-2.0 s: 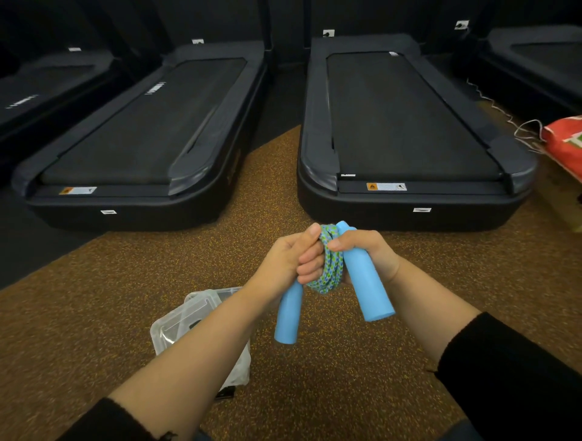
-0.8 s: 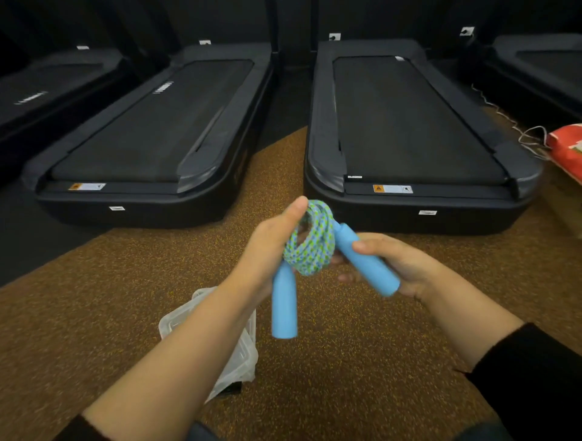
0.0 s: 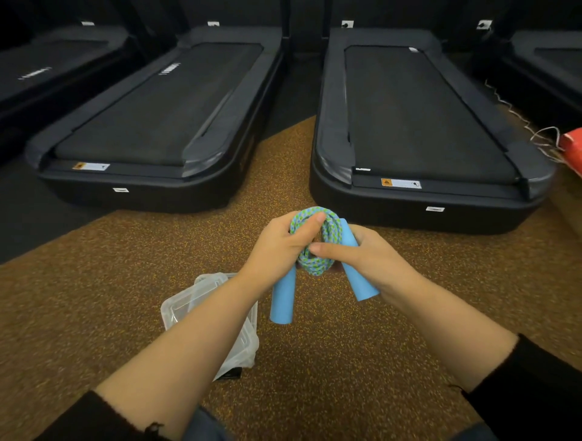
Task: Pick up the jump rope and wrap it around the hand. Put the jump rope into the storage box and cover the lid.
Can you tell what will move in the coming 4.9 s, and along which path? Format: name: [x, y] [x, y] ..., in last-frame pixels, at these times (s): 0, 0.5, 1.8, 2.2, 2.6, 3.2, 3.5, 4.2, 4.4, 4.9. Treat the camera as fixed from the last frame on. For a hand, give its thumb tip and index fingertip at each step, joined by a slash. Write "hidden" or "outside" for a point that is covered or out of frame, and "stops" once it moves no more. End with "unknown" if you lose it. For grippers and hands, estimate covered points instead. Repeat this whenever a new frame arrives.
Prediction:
jump rope with blue handles: [317, 255] [318, 260] [315, 257] [310, 264] [298, 273] [284, 281] [279, 289] [290, 303] [295, 304] [304, 305]
clear lid with black handle: [209, 326] [209, 326] [209, 326] [209, 326] [209, 326] [208, 321] [208, 324] [246, 329] [256, 329] [258, 331]
clear storage box with black latches: [236, 331] [236, 331] [236, 331] [236, 331] [236, 331] [236, 331] [229, 319] [256, 326] [267, 327] [289, 338]
left hand: [325, 213]/[325, 233] [318, 214]/[327, 230] [323, 219]/[315, 213] [321, 226]/[314, 221] [305, 236]/[301, 229] [194, 293]/[177, 295] [194, 319]/[188, 330] [226, 330]/[231, 327] [240, 332]/[246, 330] [236, 332]/[235, 323]
right hand: [308, 250]/[312, 244] [312, 241]/[320, 240] [302, 257]/[306, 237] [292, 277]/[292, 248] [278, 286]/[283, 258] [270, 293]/[275, 272] [267, 300]/[272, 279] [280, 313]/[283, 294] [283, 316]/[287, 297] [293, 313]/[295, 298]

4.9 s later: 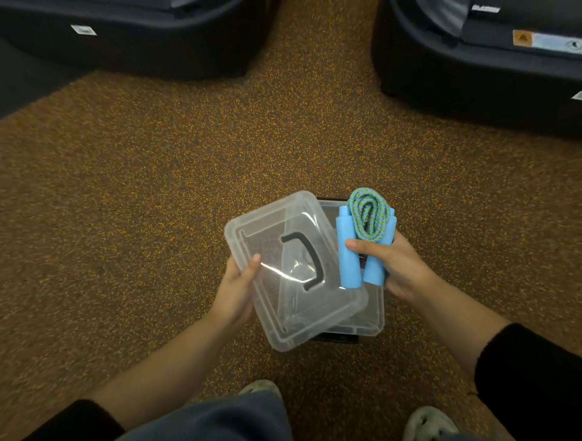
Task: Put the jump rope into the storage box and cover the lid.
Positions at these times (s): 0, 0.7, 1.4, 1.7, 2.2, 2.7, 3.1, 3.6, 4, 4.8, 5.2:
jump rope with blue handles: [366, 237] [326, 259] [319, 265] [316, 262] [319, 261] [321, 261] [334, 266] stops
clear lid with black handle: [296, 270] [199, 232] [220, 248] [228, 255] [231, 267] [187, 252] [274, 271] [324, 278] [332, 271] [333, 266] [330, 266]
left hand: [260, 259]/[258, 243] [184, 218]/[178, 189] [226, 271]/[228, 213] [234, 277]/[239, 218] [233, 255]/[233, 216] [160, 224]/[172, 190] [234, 237]/[242, 212] [287, 231]/[285, 221] [296, 239]/[277, 220] [342, 279]/[325, 229] [314, 341]/[352, 289]
right hand: [347, 246]/[349, 222] [308, 263]/[317, 249] [304, 272]/[320, 268] [304, 268]/[323, 265] [303, 269]/[343, 254] [339, 263]/[335, 242] [327, 239]/[328, 218] [367, 262]/[382, 232] [370, 261]/[380, 233] [339, 215]/[353, 183] [310, 212]/[331, 192]

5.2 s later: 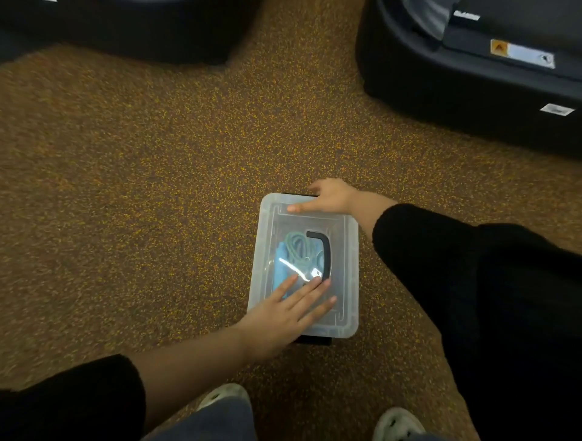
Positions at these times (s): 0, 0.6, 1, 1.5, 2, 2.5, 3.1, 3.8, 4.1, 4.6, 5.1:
clear lid with black handle: [305, 265] [315, 266] [302, 258] [308, 256] [309, 256] [308, 258] [318, 220] [336, 139] stops
clear storage box with black latches: [305, 268] [314, 269] [302, 262] [308, 260] [308, 260] [308, 261] [318, 226] [333, 159] stops
left hand: [285, 342]/[326, 289] [242, 301]/[263, 246] [236, 270]/[233, 245] [269, 245]/[224, 217] [265, 245]/[238, 219] [265, 247]/[243, 218] [264, 212]/[250, 179] [288, 134]/[278, 104] [291, 133]/[284, 102] [286, 142]/[283, 106] [305, 170]/[286, 136]
right hand: [286, 208]/[309, 189] [342, 218]/[356, 226] [358, 230]/[362, 238] [364, 254]/[396, 239] [358, 259]/[377, 236] [355, 260]/[379, 239] [380, 227]/[388, 208] [393, 141]/[401, 125] [391, 144]/[397, 130] [389, 142]/[395, 129] [371, 167]/[397, 148]

